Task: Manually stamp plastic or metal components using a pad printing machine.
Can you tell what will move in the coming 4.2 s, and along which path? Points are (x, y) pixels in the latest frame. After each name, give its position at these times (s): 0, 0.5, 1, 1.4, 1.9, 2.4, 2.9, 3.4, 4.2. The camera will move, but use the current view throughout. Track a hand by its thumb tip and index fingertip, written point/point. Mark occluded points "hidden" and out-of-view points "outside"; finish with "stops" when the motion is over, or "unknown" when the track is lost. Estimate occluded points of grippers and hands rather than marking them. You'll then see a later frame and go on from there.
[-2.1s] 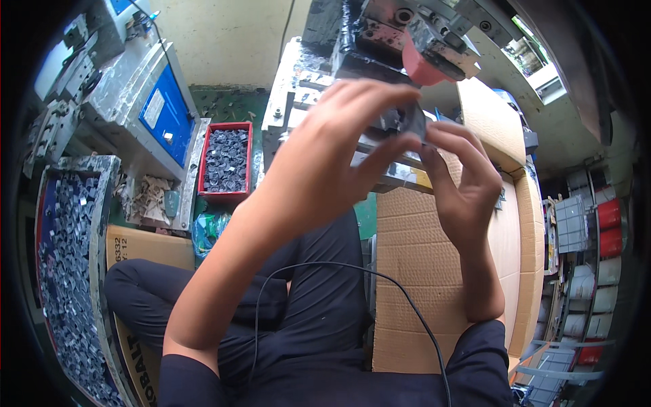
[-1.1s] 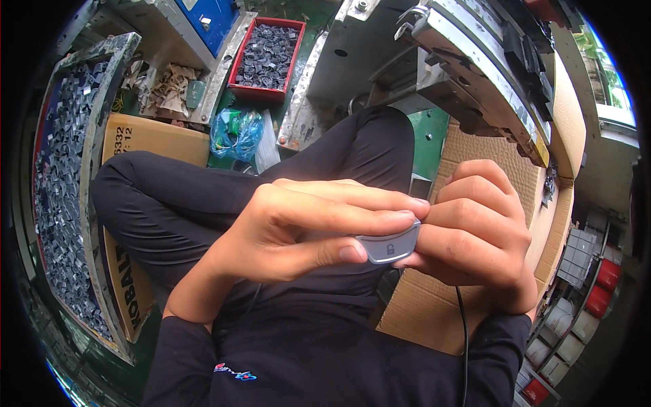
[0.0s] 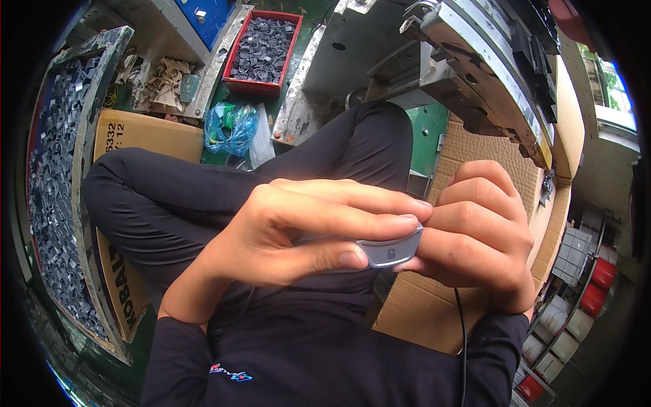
gray curved plastic button: (391, 250) (253, 175) (67, 273) (94, 280) (93, 278) hidden hidden hidden hidden
left hand: (371, 281)/(403, 228) (252, 217)/(236, 127) (70, 275)/(66, 274) (94, 282)/(93, 284) (94, 279)/(88, 282) (80, 280)/(76, 287) outside (486, 50)/outside (486, 48)/outside
right hand: (387, 266)/(411, 234) (429, 202)/(428, 187) (426, 170)/(421, 159) (428, 169)/(423, 157) (441, 160)/(431, 147) (564, 182)/(574, 173) (516, 168)/(525, 155) (502, 167)/(513, 149) (530, 144)/(536, 133)

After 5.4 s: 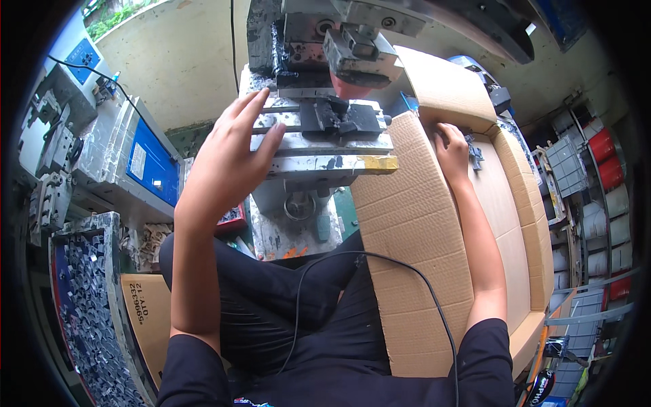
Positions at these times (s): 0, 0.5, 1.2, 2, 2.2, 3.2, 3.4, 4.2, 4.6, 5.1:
gray curved plastic button: hidden hidden (392, 114) (335, 111) (334, 114) (341, 110) (343, 109) stops
left hand: (278, 127)/(268, 92) (335, 133)/(314, 89) (330, 136)/(317, 93) (332, 135)/(329, 95) (331, 134)/(331, 96) (334, 127)/(325, 98) (333, 129)/(321, 96) (326, 129)/(317, 93) stops
right hand: (437, 134)/(439, 123) (441, 132)/(442, 120) (395, 132)/(407, 118) (344, 121)/(356, 118) (347, 127)/(354, 120) (352, 164)/(356, 125) (348, 168)/(355, 128) (348, 159)/(353, 124) (345, 159)/(354, 125) (350, 159)/(353, 122)

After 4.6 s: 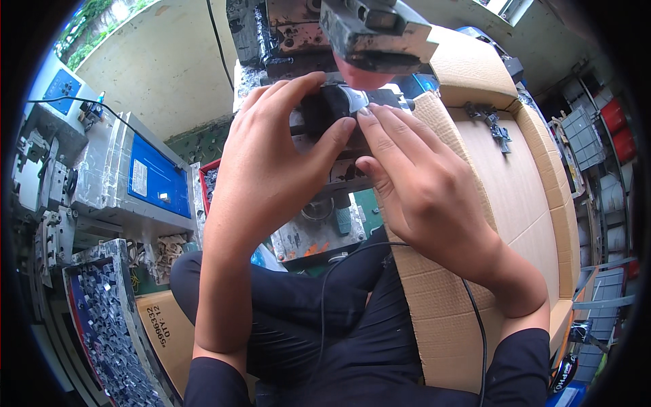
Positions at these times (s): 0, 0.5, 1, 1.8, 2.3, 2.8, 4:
gray curved plastic button: (355, 100) (357, 104) (350, 96) (325, 101) (360, 302) (370, 304) (380, 311)
left hand: (338, 124)/(319, 79) (338, 123)/(318, 80) (341, 117)/(324, 79) (334, 137)/(312, 87) (340, 324)/(360, 279) (353, 326)/(372, 283) (359, 331)/(377, 295)
right hand: (364, 162)/(372, 117) (371, 160)/(370, 114) (371, 159)/(373, 117) (372, 183)/(377, 140) (356, 327)/(387, 290) (365, 328)/(392, 293) (376, 345)/(408, 308)

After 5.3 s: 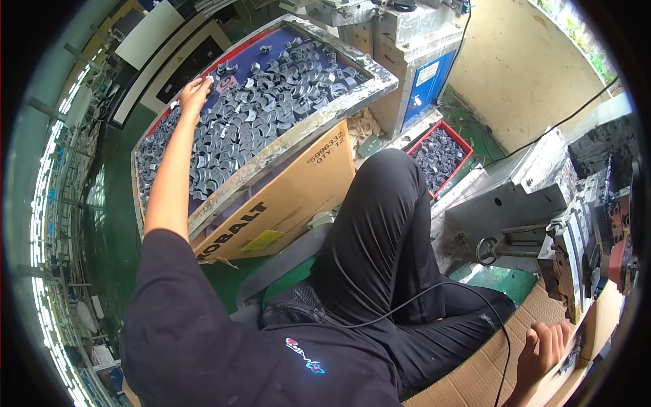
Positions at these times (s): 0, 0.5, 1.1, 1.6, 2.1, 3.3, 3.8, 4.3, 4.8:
left hand: (210, 76)/(205, 78) (197, 108)/(184, 119) (202, 123)/(190, 138) (206, 119)/(192, 134) (193, 110)/(187, 123) (584, 257)/(587, 255) (578, 253)/(583, 253) (578, 252)/(583, 253) (582, 255)/(589, 252)
right hand: (534, 328)/(537, 332) (540, 344)/(541, 349) (540, 345)/(541, 349) (543, 348)/(543, 350) (586, 358)/(591, 352) (580, 331)/(582, 327) (570, 335)/(563, 347) (571, 342)/(579, 337) (574, 338)/(579, 337)

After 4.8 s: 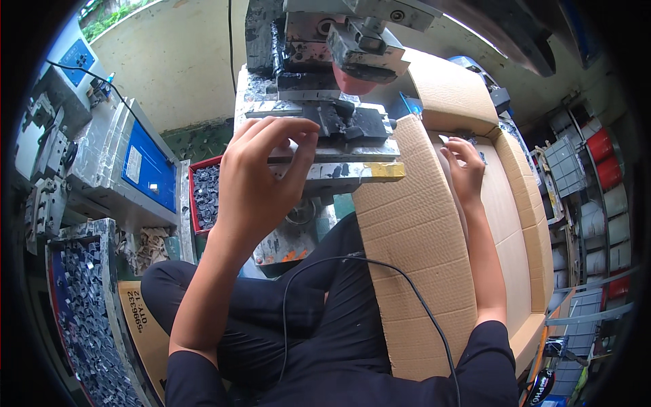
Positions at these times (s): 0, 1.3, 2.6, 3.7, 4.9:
gray curved plastic button: (445, 140) (333, 115) (347, 113) (343, 124) (336, 152)
left hand: (308, 142)/(312, 128) (311, 116)/(320, 98) (327, 125)/(331, 101) (326, 126)/(317, 100) (328, 180)/(320, 131)
right hand: (444, 149)/(448, 142) (358, 134)/(352, 122) (342, 185)/(361, 133) (343, 185)/(355, 128) (363, 179)/(358, 155)

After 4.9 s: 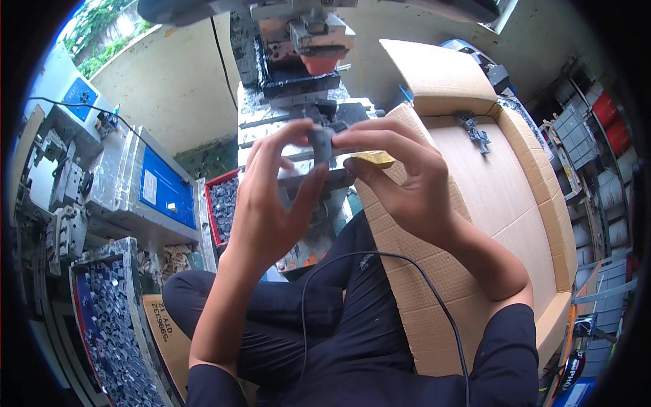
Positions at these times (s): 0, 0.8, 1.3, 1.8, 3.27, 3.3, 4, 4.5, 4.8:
gray curved plastic button: (321, 146) (321, 265) (325, 269) (324, 271) (325, 275) (325, 275) (328, 273) (335, 263) (160, 283)
left hand: (320, 173)/(304, 128) (298, 283)/(320, 243) (300, 288)/(325, 253) (299, 288)/(327, 255) (297, 293)/(327, 257) (297, 294)/(326, 257) (306, 301)/(325, 255) (321, 303)/(310, 252) (168, 304)/(153, 287)
right hand: (351, 167)/(341, 144) (332, 270)/(335, 258) (334, 276)/(337, 263) (330, 284)/(338, 266) (332, 285)/(338, 269) (331, 284)/(338, 268) (334, 276)/(339, 264) (359, 247)/(362, 245) (368, 240)/(370, 241)

